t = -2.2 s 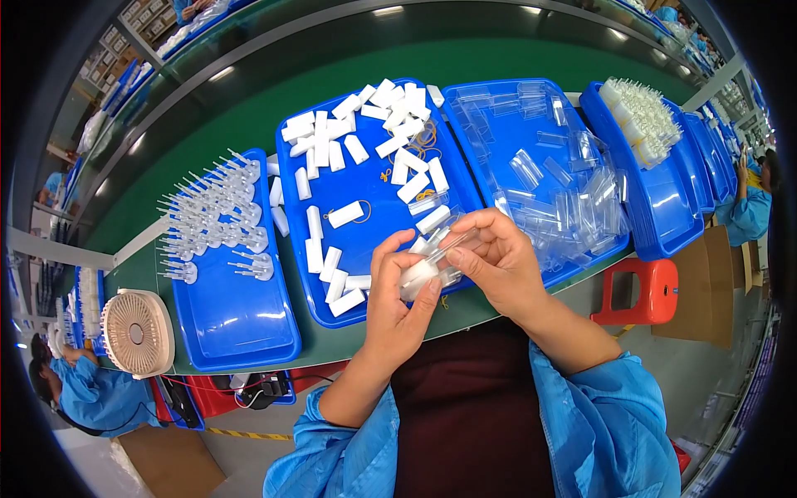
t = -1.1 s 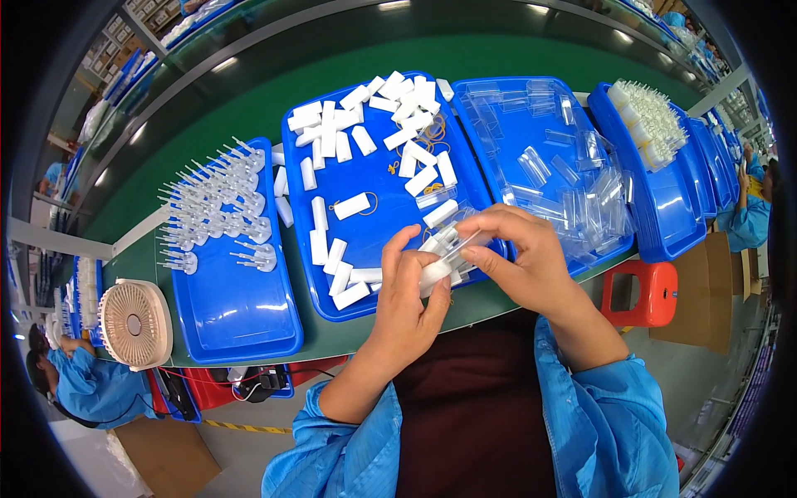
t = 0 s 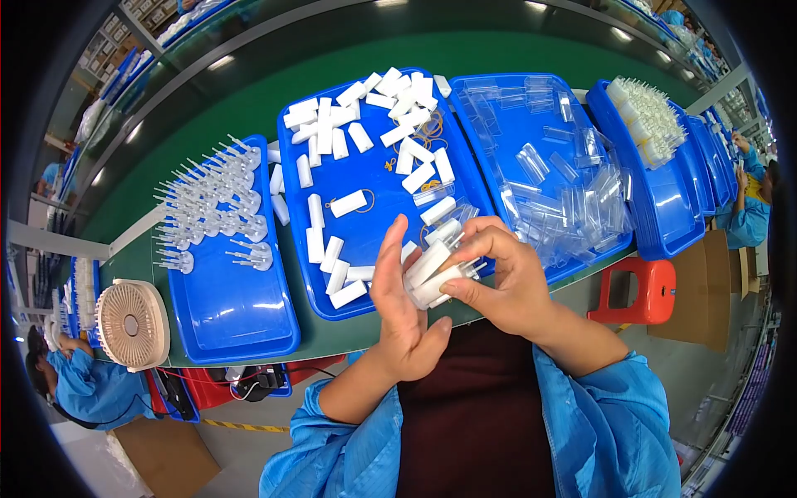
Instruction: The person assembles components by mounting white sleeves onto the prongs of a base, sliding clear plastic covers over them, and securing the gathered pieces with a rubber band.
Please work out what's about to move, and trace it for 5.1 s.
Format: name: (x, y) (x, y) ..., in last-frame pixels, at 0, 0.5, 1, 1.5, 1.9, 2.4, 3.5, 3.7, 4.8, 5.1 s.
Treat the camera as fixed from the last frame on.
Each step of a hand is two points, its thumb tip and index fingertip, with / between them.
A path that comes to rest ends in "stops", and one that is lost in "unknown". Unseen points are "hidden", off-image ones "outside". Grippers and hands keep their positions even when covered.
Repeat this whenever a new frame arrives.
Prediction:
clear plastic cover: hidden hidden hidden (505, 218) (470, 236) (467, 238) (462, 245) (461, 244) hidden hidden
left hand: (436, 313)/(397, 242) (444, 294)/(444, 270) (452, 285)/(446, 263) (448, 281)/(439, 258) (445, 278)/(437, 258) (446, 276)/(435, 254) (431, 268)/(430, 259) (439, 277)/(433, 258) (428, 301)/(393, 242) (437, 306)/(404, 252)
right hand: (445, 285)/(459, 258) (457, 319)/(455, 304) (560, 163)/(555, 148) (513, 211)/(501, 171) (477, 238)/(463, 207) (474, 240)/(464, 213) (468, 250)/(463, 228) (465, 250)/(456, 224) (456, 271)/(459, 207) (441, 291)/(443, 222)

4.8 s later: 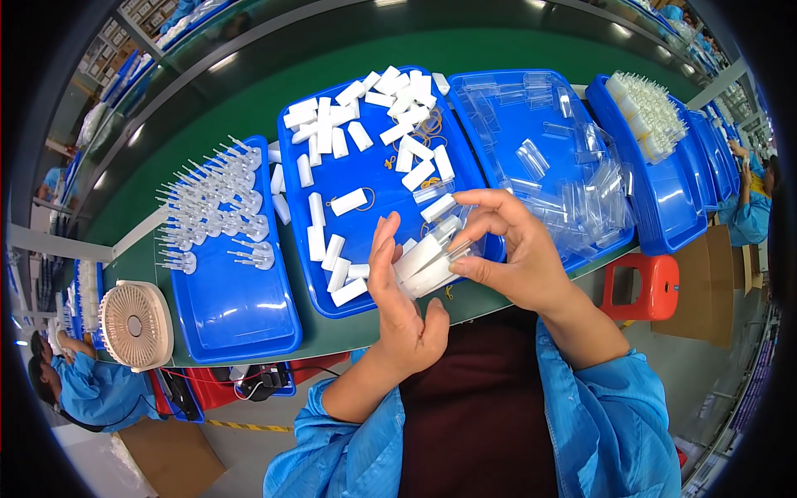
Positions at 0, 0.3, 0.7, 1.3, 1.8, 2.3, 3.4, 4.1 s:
pronged base with white sleeves and clear covers: (426, 265) (432, 266) (440, 269) (449, 277) (446, 260) (444, 276) (347, 282) (362, 275)
yellow rubber band: (364, 199) (364, 199) (364, 199) (364, 199) (364, 199) (364, 199) (369, 197) (382, 252)
left hand: (429, 297)/(392, 238) (438, 302)/(403, 248) (423, 279)/(417, 222) (446, 284)/(443, 249) (426, 262)/(422, 214) (451, 298)/(448, 236) (385, 298)/(366, 263) (399, 284)/(382, 246)
right hand: (456, 267)/(458, 202) (441, 287)/(442, 218) (451, 291)/(452, 218) (464, 308)/(455, 260) (462, 286)/(467, 209) (465, 295)/(453, 229) (389, 208)/(384, 201) (405, 246)/(397, 241)

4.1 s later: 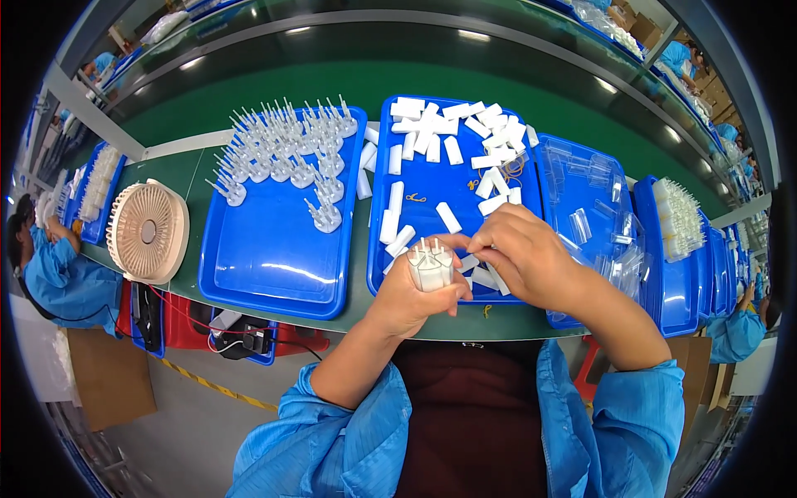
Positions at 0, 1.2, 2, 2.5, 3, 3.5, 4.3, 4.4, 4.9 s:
pronged base with white sleeves and clear covers: (431, 269) (439, 307) (480, 285) (517, 299) (694, 273) (684, 251) hidden hidden hidden
yellow rubber band: (474, 253) (506, 302) (478, 288) hidden hidden hidden hidden hidden hidden
translucent pronged base: (325, 222) (325, 222) (325, 222) (325, 222) (325, 222) (290, 212) (293, 232) (310, 245) (401, 277)
left hand: (463, 287)/(456, 250) (441, 352)/(486, 287) (502, 299)/(436, 201) (501, 310)/(522, 249) (291, 266)/(300, 242) (282, 232)/(283, 205) (286, 241)/(275, 235) (308, 252)/(290, 239) (404, 292)/(391, 272)
right hand: (481, 257)/(480, 249) (542, 286)/(526, 294) (574, 310)/(556, 257) (502, 319)/(510, 282) (691, 276)/(703, 272) (691, 236)/(688, 246) (575, 224)/(576, 199) (576, 220)/(571, 195) (467, 209)/(466, 186)

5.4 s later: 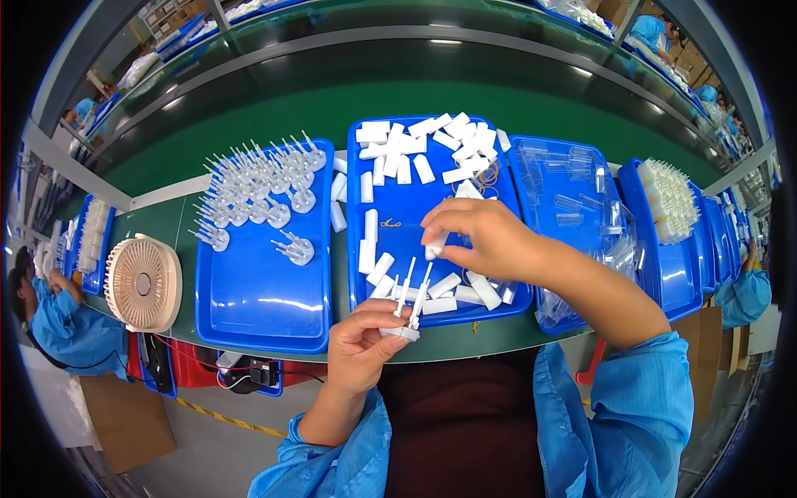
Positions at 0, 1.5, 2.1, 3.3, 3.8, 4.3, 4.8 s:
white sleeve: (436, 243) (407, 340) (439, 337) hidden hidden hidden hidden
translucent pronged base: (402, 326) (390, 357) (425, 350) (446, 373) (413, 370) (416, 357) (434, 354)
white sleeve: (445, 285) (443, 285) (450, 281) (458, 362) (421, 356) hidden hidden
white sleeve: (438, 305) (438, 305) (438, 305) (438, 305) (438, 305) (443, 275) (451, 300)
left hand: (403, 340)/(398, 323) (390, 374)/(383, 355) (414, 361)/(419, 352) (431, 387)/(440, 382) (407, 386)/(399, 371) (410, 373)/(409, 361) (426, 369)/(430, 356)
right hand: (445, 251)/(433, 241) (450, 290)/(431, 273) (463, 285)/(451, 273) (476, 351)/(469, 339) (447, 336)/(427, 308) (458, 278)/(445, 268) (469, 298)/(453, 290)

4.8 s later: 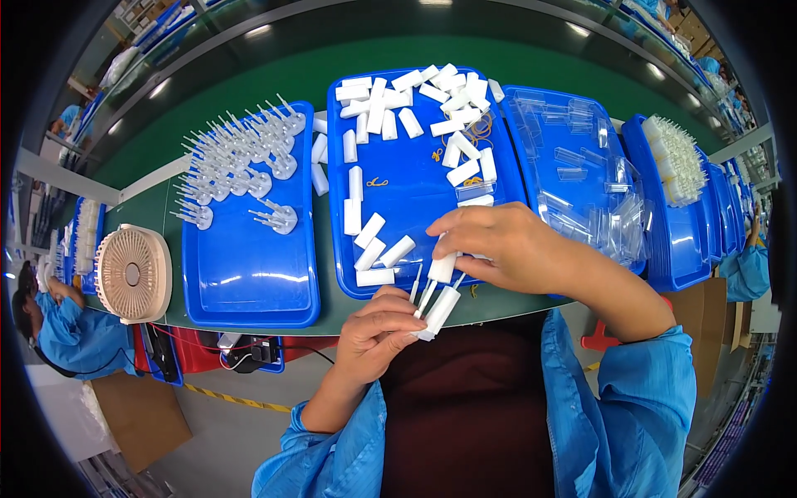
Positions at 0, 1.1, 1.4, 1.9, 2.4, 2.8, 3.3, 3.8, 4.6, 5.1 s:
translucent pronged base: (427, 324) (441, 342) (426, 345) (381, 331) (415, 330) (431, 331) (441, 340) (405, 353) (423, 340) (445, 337)
white sleeve: (443, 263) (459, 307) (437, 333) hidden hidden hidden hidden hidden hidden hidden
white sleeve: (397, 250) (397, 250) (397, 250) (396, 254) (429, 253) (443, 272) (451, 325) hidden hidden hidden
white sleeve: (375, 276) (375, 276) (375, 276) (375, 276) (375, 276) (375, 276) (375, 276) (375, 276) (427, 222) (457, 250)
left hand: (420, 340)/(423, 325) (436, 364)/(444, 354) (419, 358)/(413, 338) (384, 347)/(369, 333) (412, 349)/(413, 333) (425, 350)/(431, 335) (437, 358)/(437, 343) (400, 369)/(386, 351) (420, 359)/(416, 343) (438, 357)/(439, 342)
right hand: (463, 260)/(444, 251) (466, 296)/(463, 286) (443, 332)/(439, 322) (411, 257)/(392, 241) (444, 255)/(422, 247) (463, 273)/(439, 261) (463, 315)/(451, 302) (424, 304)/(404, 282) (444, 239)/(411, 206) (463, 260)/(429, 223)

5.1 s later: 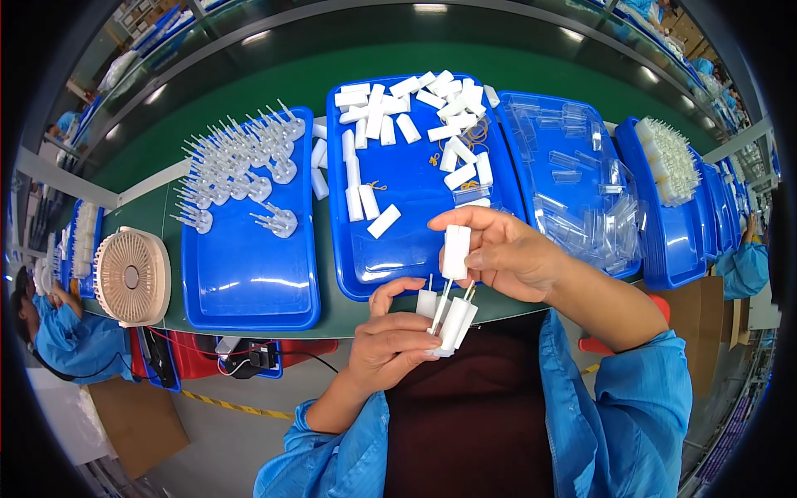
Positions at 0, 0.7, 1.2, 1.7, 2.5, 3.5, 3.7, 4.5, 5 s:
translucent pronged base: (445, 337) (451, 339) (455, 338) (461, 325) (466, 298) (449, 273) (438, 275) (450, 274) (447, 272)
white sleeve: (456, 251) (462, 311) (460, 325) (468, 308) hidden hidden hidden hidden hidden
clear plastic cover: hidden hidden hidden hidden hidden (549, 152) (550, 156) (511, 240) (489, 244)
left hand: (439, 358)/(439, 342) (449, 361)/(450, 343) (450, 355)/(431, 337) (452, 342)/(436, 330) (482, 315)/(476, 284) (456, 283)/(453, 262) (448, 283)/(448, 260) (463, 286)/(463, 261) (460, 283)/(456, 259)
right hand: (462, 261)/(428, 225) (470, 302)/(461, 287) (468, 319)/(459, 306) (480, 309)/(466, 288) (487, 309)/(484, 285) (553, 159)/(551, 148) (550, 168)/(554, 150) (527, 240)/(512, 201) (499, 250)/(500, 211)

